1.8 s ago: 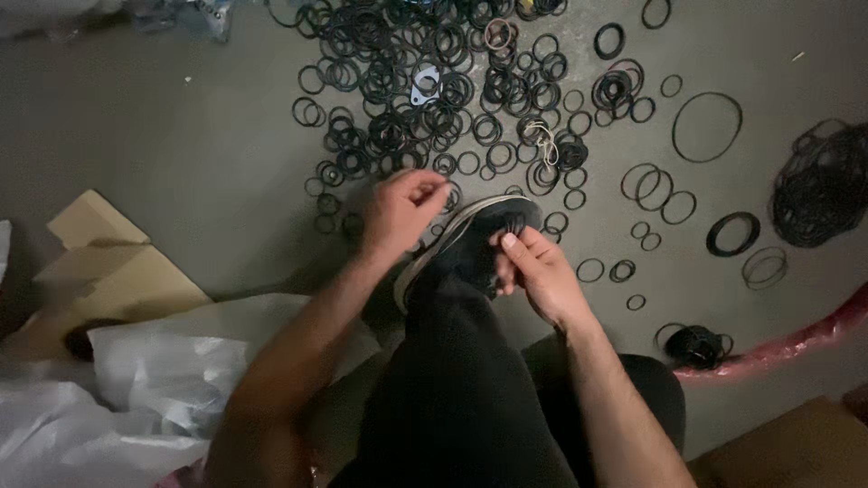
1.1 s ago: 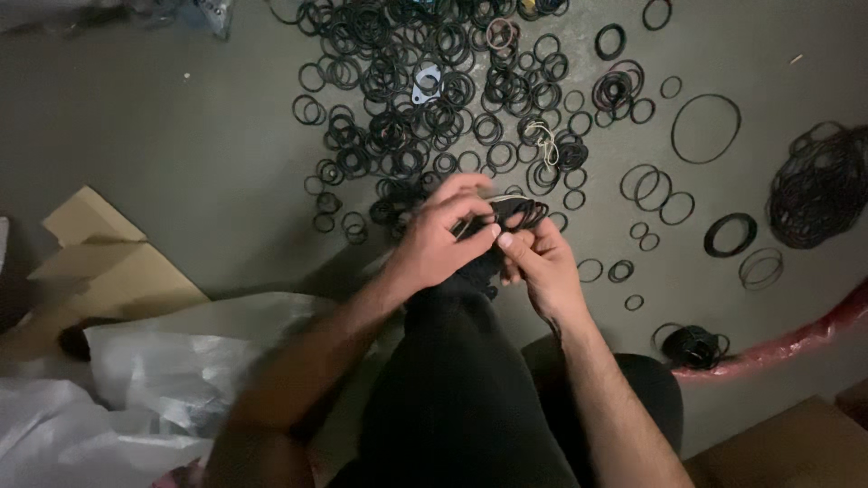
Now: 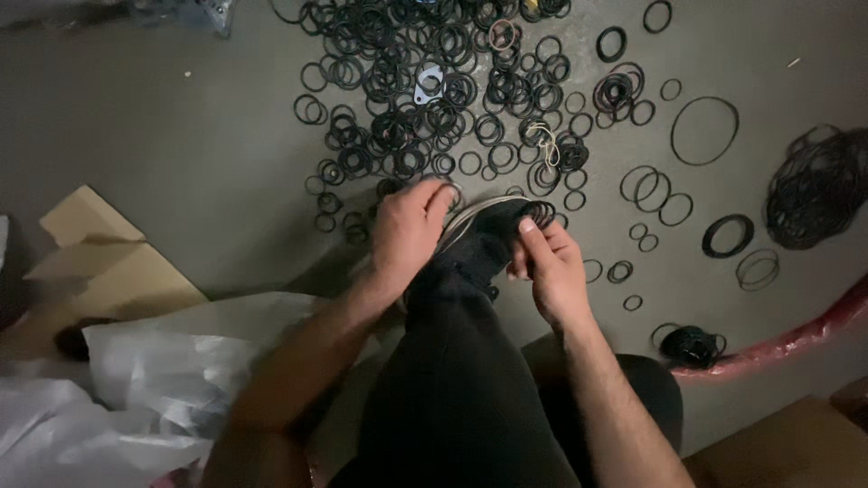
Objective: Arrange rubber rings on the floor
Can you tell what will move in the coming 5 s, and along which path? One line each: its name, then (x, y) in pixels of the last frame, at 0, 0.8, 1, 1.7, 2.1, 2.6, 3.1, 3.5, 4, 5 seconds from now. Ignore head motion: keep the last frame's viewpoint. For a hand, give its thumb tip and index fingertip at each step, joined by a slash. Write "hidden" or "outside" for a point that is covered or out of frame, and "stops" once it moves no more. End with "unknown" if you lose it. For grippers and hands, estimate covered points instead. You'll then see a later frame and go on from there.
bunch of black rubber rings: (538, 214) (509, 261) (516, 241) (511, 237) (515, 242) (520, 242) (524, 246) (522, 262) (532, 255) (556, 283)
left hand: (451, 192)/(448, 193) (494, 253)/(526, 236) (500, 239)/(510, 221) (496, 245)/(499, 231) (516, 271)/(511, 254) (518, 268)/(509, 255) (522, 277)/(516, 269) (518, 290)/(501, 290) (528, 278)/(515, 264) (359, 166)/(340, 136)
right hand: (526, 223)/(519, 231) (488, 287)/(488, 286) (505, 259)/(501, 262) (516, 243)/(509, 236) (524, 237)/(515, 217) (537, 249)/(526, 213) (534, 239)/(522, 225) (515, 256)/(504, 226) (535, 238)/(538, 240) (532, 247)/(537, 254)

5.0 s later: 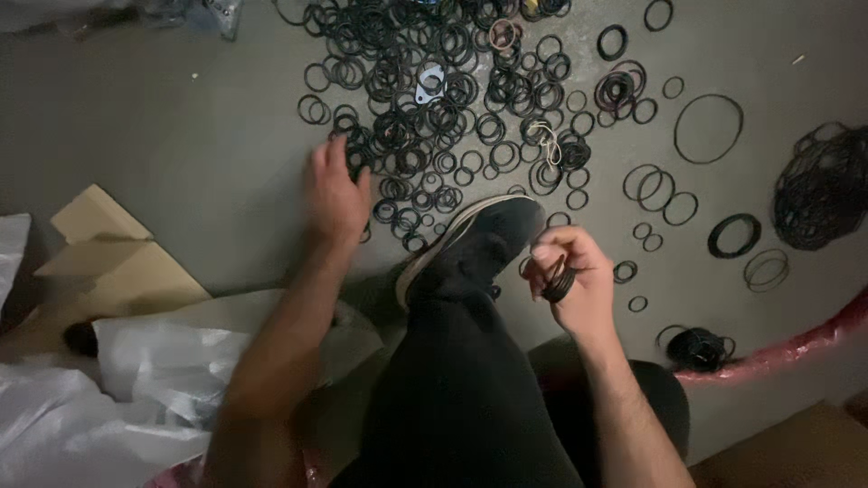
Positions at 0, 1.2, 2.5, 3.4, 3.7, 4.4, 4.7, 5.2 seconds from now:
bunch of black rubber rings: (557, 282) (540, 271) (548, 259) (535, 254) (535, 252) (536, 252) (539, 247) (531, 243)
thin black rubber ring: hidden (329, 177) (465, 203) (475, 201) (473, 204) (461, 182) (492, 192) hidden
left hand: (363, 167)/(343, 138) (318, 179)/(319, 181) (477, 222)/(473, 203) (480, 217)/(484, 208) (481, 220)/(485, 213) (459, 205)/(458, 183) (488, 191)/(483, 179) (457, 187)/(448, 167)
right hand: (533, 246)/(539, 253) (514, 239)/(516, 236) (533, 227)/(518, 230) (508, 241)/(518, 242) (508, 236)/(516, 240) (511, 237)/(516, 237) (518, 230)/(524, 231) (507, 230)/(513, 230)

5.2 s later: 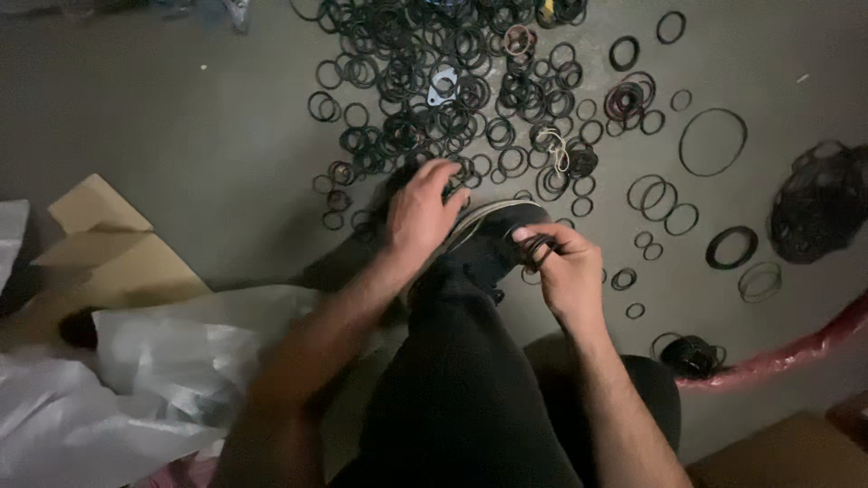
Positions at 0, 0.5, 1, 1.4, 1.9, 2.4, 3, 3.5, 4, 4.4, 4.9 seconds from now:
bunch of black rubber rings: (538, 248) (524, 246) (537, 251) (534, 254) (541, 257) (544, 256) (540, 253) (543, 248) (571, 278) (564, 279) (557, 274)
wide black rubber ring: (321, 104) (321, 104) (321, 104) (324, 108) (505, 233) (514, 233) (520, 242) (542, 256) (579, 284) (573, 285) (562, 278)
black rubber ring: hidden hidden hidden hidden hidden hidden hidden hidden hidden (346, 140) (484, 230)
left hand: (464, 189)/(456, 168) (490, 233)/(487, 231) (354, 123)/(339, 111) (327, 113)/(321, 112) (498, 228)/(505, 225) (493, 232)/(502, 229) (500, 237)/(506, 244) (489, 228)/(493, 225) (371, 156)/(366, 152) (351, 149)/(349, 143) (499, 225)/(503, 218)
right hand: (514, 234)/(520, 234) (499, 230)/(507, 232) (517, 233)/(521, 233) (516, 236)/(519, 240) (522, 235)/(526, 236) (524, 233)/(529, 242) (521, 234)/(525, 231) (533, 236)/(543, 229) (538, 246)/(562, 257) (533, 248)/(542, 247) (523, 242)/(526, 231)

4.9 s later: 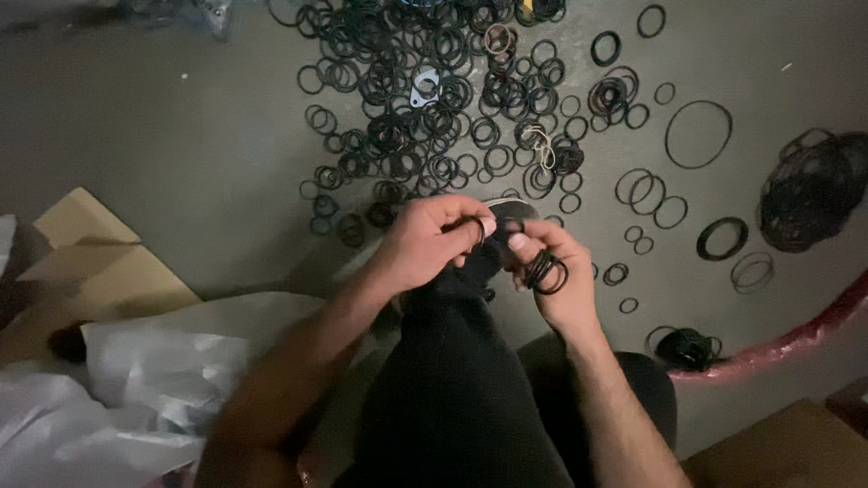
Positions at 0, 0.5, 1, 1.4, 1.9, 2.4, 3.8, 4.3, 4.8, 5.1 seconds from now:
black rubber ring: (471, 230) (487, 213) (509, 232) (517, 240) (528, 246) (528, 242) hidden hidden hidden hidden
black rubber ring: hidden hidden hidden hidden hidden hidden (362, 156) (471, 228) (473, 226) (491, 223)
left hand: (484, 225)/(489, 218) (491, 210)/(498, 198) (501, 230)/(510, 222) (514, 261)/(515, 242) (521, 263)/(527, 256) (517, 254)/(524, 249) (365, 155)/(363, 151) (482, 222)/(480, 215) (490, 223)/(492, 215) (489, 219)/(494, 205)
right hand: (511, 241)/(513, 231) (515, 234)/(517, 236) (513, 233)/(521, 232) (522, 229)/(532, 224) (527, 237)/(532, 217) (532, 235)/(537, 223) (536, 239)/(554, 250) (510, 241)/(517, 224) (523, 233)/(529, 230) (518, 234)/(522, 232)

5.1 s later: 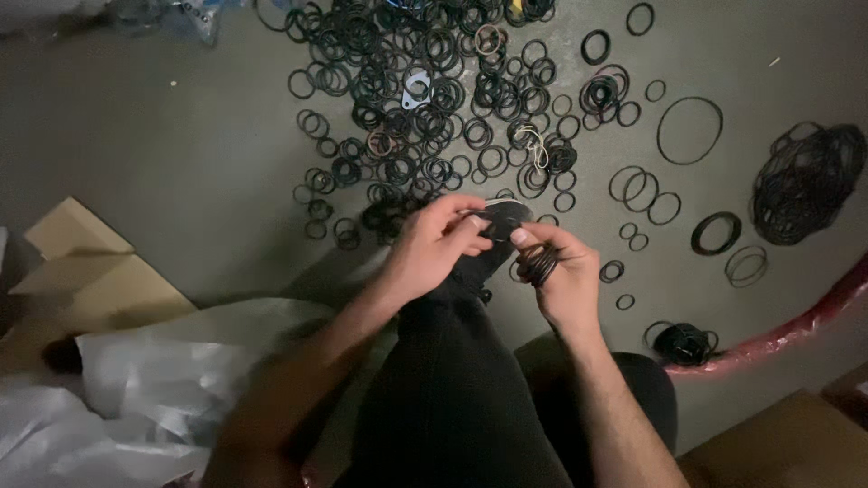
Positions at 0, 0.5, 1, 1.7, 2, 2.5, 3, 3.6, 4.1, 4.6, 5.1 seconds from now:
thick black rubber ring: hidden hidden hidden hidden hidden hidden (391, 141) (471, 221) (465, 217) (385, 200) hidden
left hand: (481, 220)/(486, 206) (486, 223)/(496, 225) (479, 220)/(495, 230) (451, 193)/(455, 198) (441, 189)/(447, 193) (486, 237)/(484, 225) (405, 141)/(394, 144) (478, 218)/(474, 210) (476, 213)/(479, 218) (397, 193)/(398, 189) (395, 242)/(380, 236)

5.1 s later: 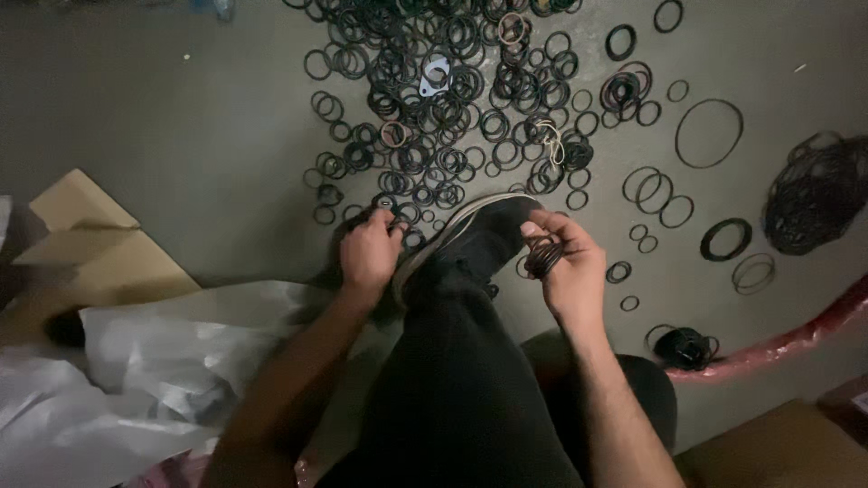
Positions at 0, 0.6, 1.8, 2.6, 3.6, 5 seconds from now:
bunch of black rubber rings: (544, 256) (532, 261) (534, 264) (534, 262) (525, 270) (552, 263)
black rubber ring: (393, 224) (432, 225) (492, 224) (509, 227) (499, 232) (506, 223)
left hand: (404, 230)/(389, 223) (453, 213)/(442, 208) (494, 215)/(488, 201) (502, 243)/(502, 233) (487, 222)/(492, 207) (493, 215)/(498, 214)
right hand: (525, 229)/(532, 222) (506, 234)/(517, 222) (509, 239)/(513, 232) (519, 233)/(518, 239) (497, 248)/(500, 242) (522, 221)/(515, 228)

